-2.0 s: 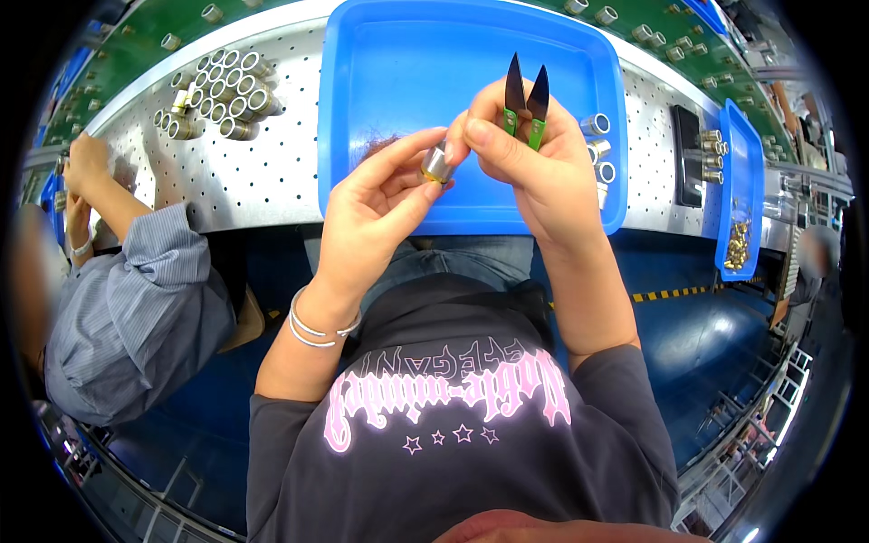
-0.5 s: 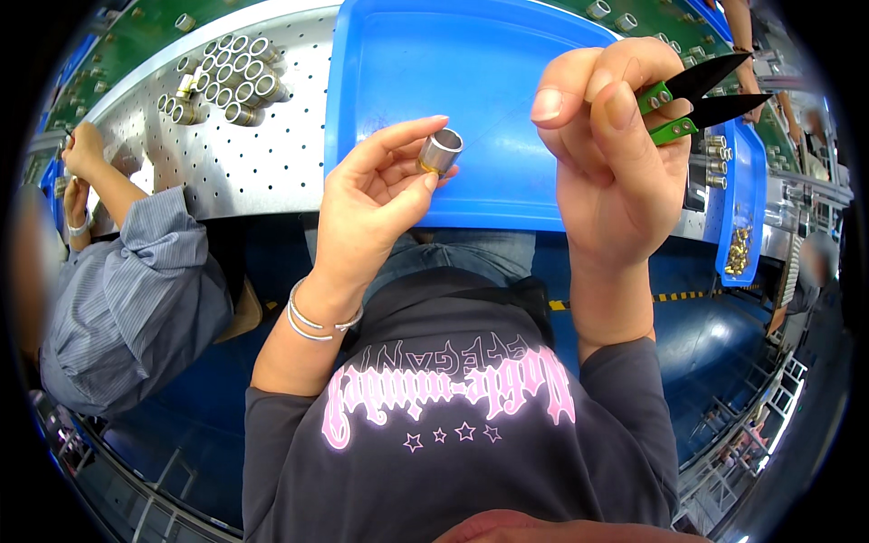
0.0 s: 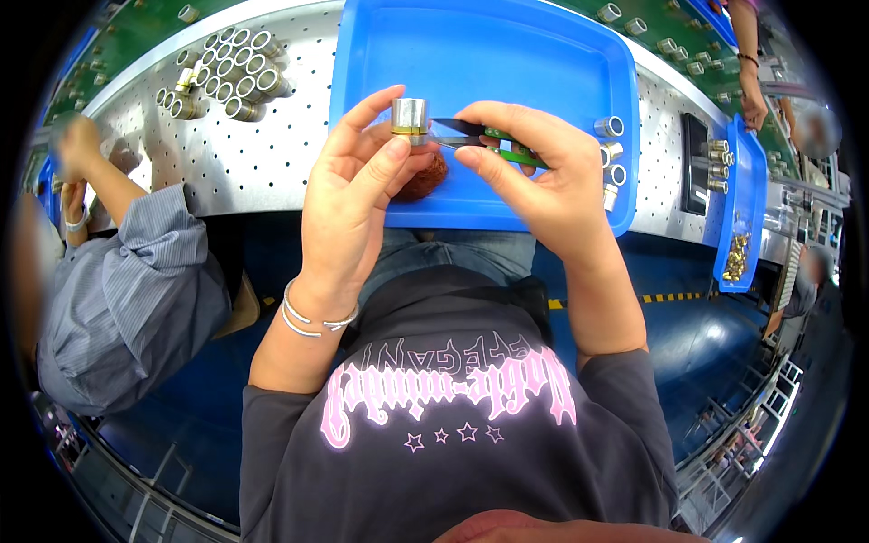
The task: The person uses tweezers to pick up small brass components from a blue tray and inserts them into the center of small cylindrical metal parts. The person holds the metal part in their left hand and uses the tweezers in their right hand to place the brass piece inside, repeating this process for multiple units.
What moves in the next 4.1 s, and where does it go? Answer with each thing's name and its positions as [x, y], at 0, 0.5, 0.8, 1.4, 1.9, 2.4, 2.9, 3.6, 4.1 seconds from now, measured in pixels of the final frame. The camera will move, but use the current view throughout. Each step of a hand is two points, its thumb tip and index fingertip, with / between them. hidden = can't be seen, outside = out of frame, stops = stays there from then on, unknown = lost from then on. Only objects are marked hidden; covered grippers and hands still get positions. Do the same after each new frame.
green-handled snips with black blades: [494, 141] [489, 150] [491, 141] [480, 141] [507, 130] [504, 140] [513, 131] [482, 148] [486, 149]
silver cylindrical fitting with yellow ring: [410, 121] [417, 128] [418, 125] [418, 124] [425, 124] [422, 126] [429, 139] [411, 126] [414, 127]
left hand: [406, 139]/[397, 92] [419, 149]/[406, 97] [411, 143]/[406, 95] [419, 142]/[413, 94] [409, 135]/[418, 96] [427, 151]/[423, 96] [430, 158]/[437, 105] [420, 148]/[406, 90] [425, 151]/[410, 93]
right hand: [467, 154]/[471, 117] [464, 155]/[468, 130] [464, 149]/[469, 122] [460, 151]/[462, 126] [473, 130]/[475, 113] [474, 134]/[479, 118] [480, 128]/[485, 113] [459, 156]/[462, 130] [463, 155]/[465, 134]

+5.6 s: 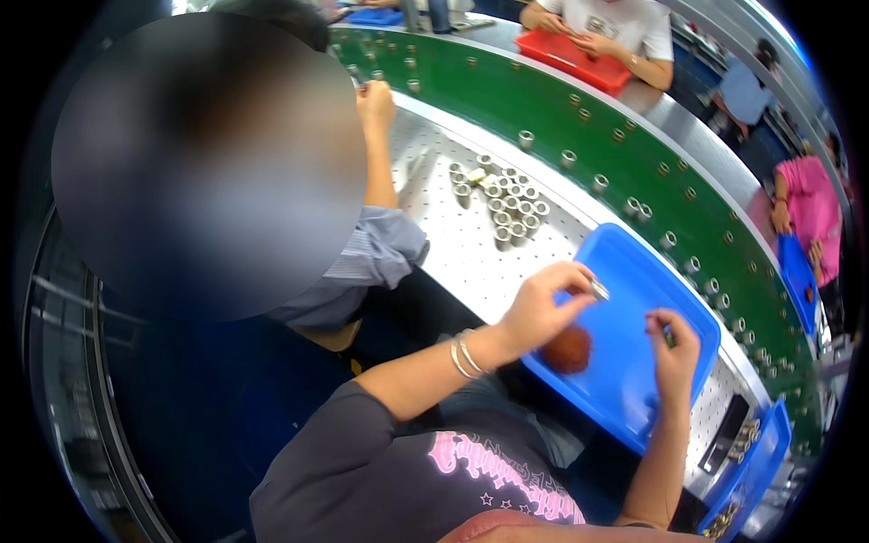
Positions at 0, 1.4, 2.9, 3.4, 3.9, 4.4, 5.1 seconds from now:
green-handled snips with black blades: [668, 333] [631, 381] [646, 370] [645, 377] [621, 367] [667, 375] [666, 383]
silver cylindrical fitting with yellow ring: [596, 289] [590, 354] [595, 338] [595, 334] [598, 364] [600, 349] [600, 359]
left hand: [586, 301]/[585, 296] [589, 373]/[600, 341] [587, 339]/[599, 319] [591, 342]/[600, 312] [589, 374]/[612, 328] [592, 355]/[605, 331] [593, 370]/[608, 342]
right hand: [650, 323]/[651, 320] [610, 373]/[621, 355] [625, 362]/[624, 360] [620, 367]/[626, 368] [608, 362]/[620, 350] [644, 363]/[646, 368] [638, 370]/[640, 371]

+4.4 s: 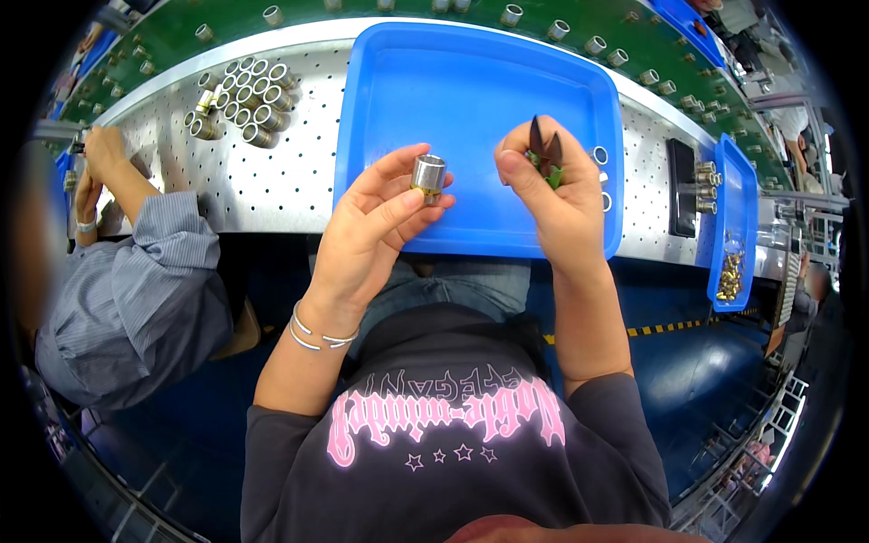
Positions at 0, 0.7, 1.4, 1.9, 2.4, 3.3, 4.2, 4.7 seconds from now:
green-handled snips with black blades: [546, 156] [545, 171] [488, 176] [480, 188] [477, 174] [468, 179] [473, 181] [475, 183]
silver cylindrical fitting with yellow ring: [429, 175] [439, 187] [416, 164] [421, 169] [418, 164] [412, 161] [408, 164] [415, 170]
left hand: [418, 191]/[424, 150] [437, 207]/[436, 160] [407, 179]/[410, 136] [419, 190]/[411, 139] [414, 181]/[413, 137] [407, 174]/[410, 136] [410, 181]/[411, 134] [418, 193]/[419, 140]
right hand: [496, 158]/[505, 163] [481, 178]/[489, 177] [468, 188]/[474, 159] [460, 193]/[464, 173] [458, 184]/[465, 161] [457, 183]/[455, 162] [463, 184]/[454, 160] [465, 186]/[457, 162]

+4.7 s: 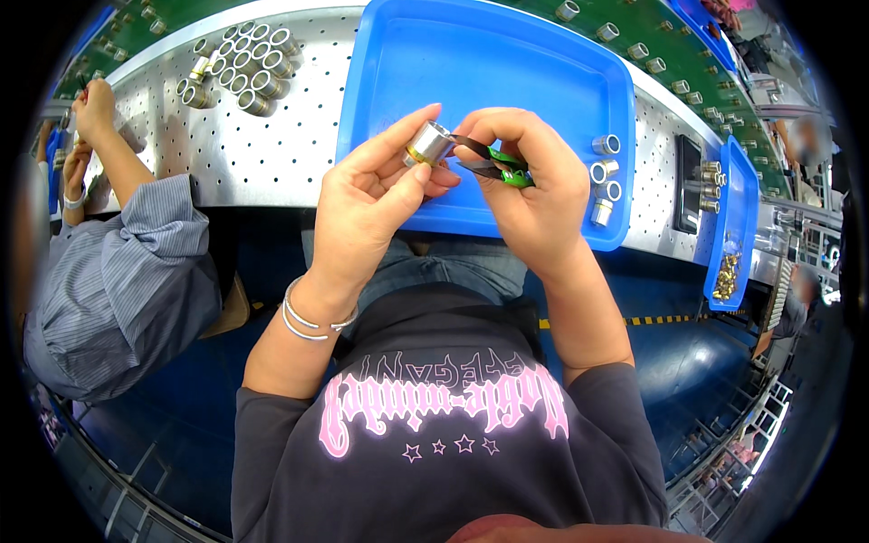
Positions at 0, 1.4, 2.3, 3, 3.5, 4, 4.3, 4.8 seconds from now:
green-handled snips with black blades: [493, 162] [484, 163] hidden hidden [611, 65] [519, 153] [527, 151] [562, 142]
silver cylindrical fitting with yellow ring: [429, 144] [430, 134] [592, 20] outside stops
silver cylindrical fitting with yellow ring: [253, 102] [253, 102] hidden [262, 95] [347, 122] [452, 183] [444, 196] [457, 200]
left hand: [430, 169]/[432, 113] [433, 164]/[416, 104] [302, 110]/[288, 78] [273, 102]/[251, 84] [353, 133]/[352, 93] [461, 171]/[473, 140] [461, 187]/[464, 143] [475, 196]/[478, 137]
right hand: [481, 164]/[476, 138] [463, 165]/[466, 144] [599, 32]/[601, 28] [574, 50]/[572, 37] [588, 62]/[581, 51] [486, 155]/[485, 161] [493, 142]/[491, 152] [534, 130]/[527, 148]

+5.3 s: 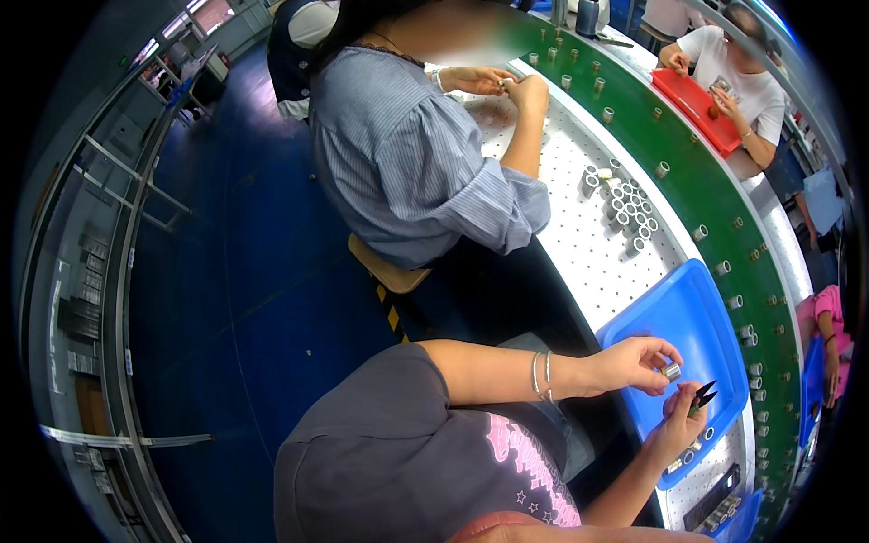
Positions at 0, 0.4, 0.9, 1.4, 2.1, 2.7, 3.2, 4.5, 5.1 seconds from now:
green-handled snips with black blades: [698, 400] [679, 387] [695, 401] [679, 391] [698, 395] [701, 393] [704, 398] [734, 428] [704, 406]
silver cylindrical fitting with yellow ring: [669, 372] [667, 340] [688, 335] [684, 342] [684, 341] [683, 347] [687, 340] [695, 364] [695, 374]
left hand: [666, 382]/[680, 362] [667, 354]/[679, 334] [668, 348]/[676, 326] [657, 363]/[674, 337] [677, 355]/[687, 334] [675, 359]/[687, 344] [681, 353]/[692, 335] [665, 373]/[684, 340] [671, 373]/[681, 360]
right hand: [691, 385]/[682, 388] [664, 376]/[667, 379] [686, 380]/[689, 376] [667, 372]/[673, 368] [688, 377]/[687, 387] [691, 373]/[689, 381] [691, 379]/[691, 384] [727, 406]/[729, 400] [689, 387]/[695, 385]

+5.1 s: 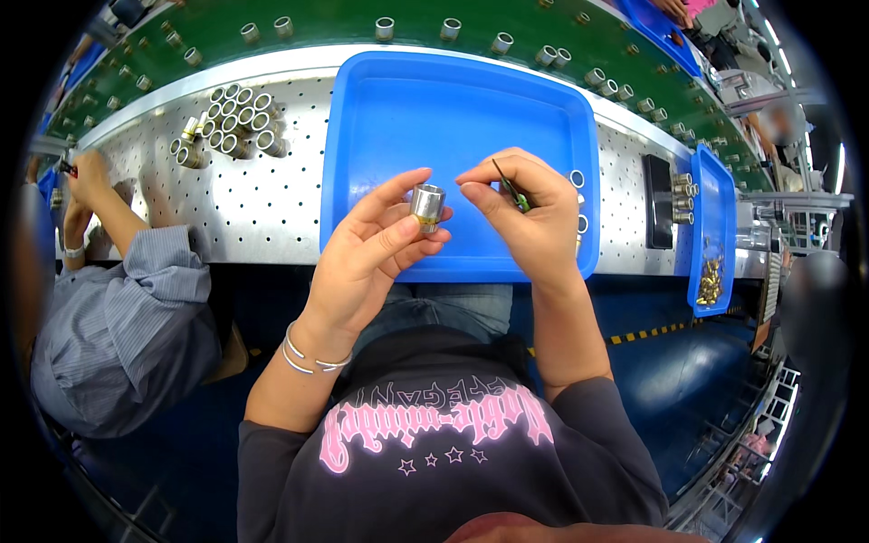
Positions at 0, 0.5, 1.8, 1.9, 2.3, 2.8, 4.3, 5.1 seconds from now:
green-handled snips with black blades: [513, 190] [521, 193] [526, 186] [517, 181] [491, 190] [484, 203] [459, 206] [447, 202]
silver cylindrical fitting with yellow ring: [426, 206] [417, 196] [402, 182] [407, 187] [409, 189] [410, 191] [403, 187] [397, 187]
left hand: [413, 219]/[424, 174] [399, 207]/[423, 171] [381, 191]/[401, 160] [388, 197]/[407, 163] [397, 205]/[406, 164] [402, 208]/[404, 166] [404, 209]/[395, 163] [394, 200]/[395, 159]
right hand: [465, 193]/[471, 184] [475, 184]/[486, 173] [480, 187]/[486, 156] [466, 184]/[469, 158] [454, 194]/[459, 177] [459, 208]/[450, 190] [439, 214]/[442, 191] [420, 216]/[427, 191]

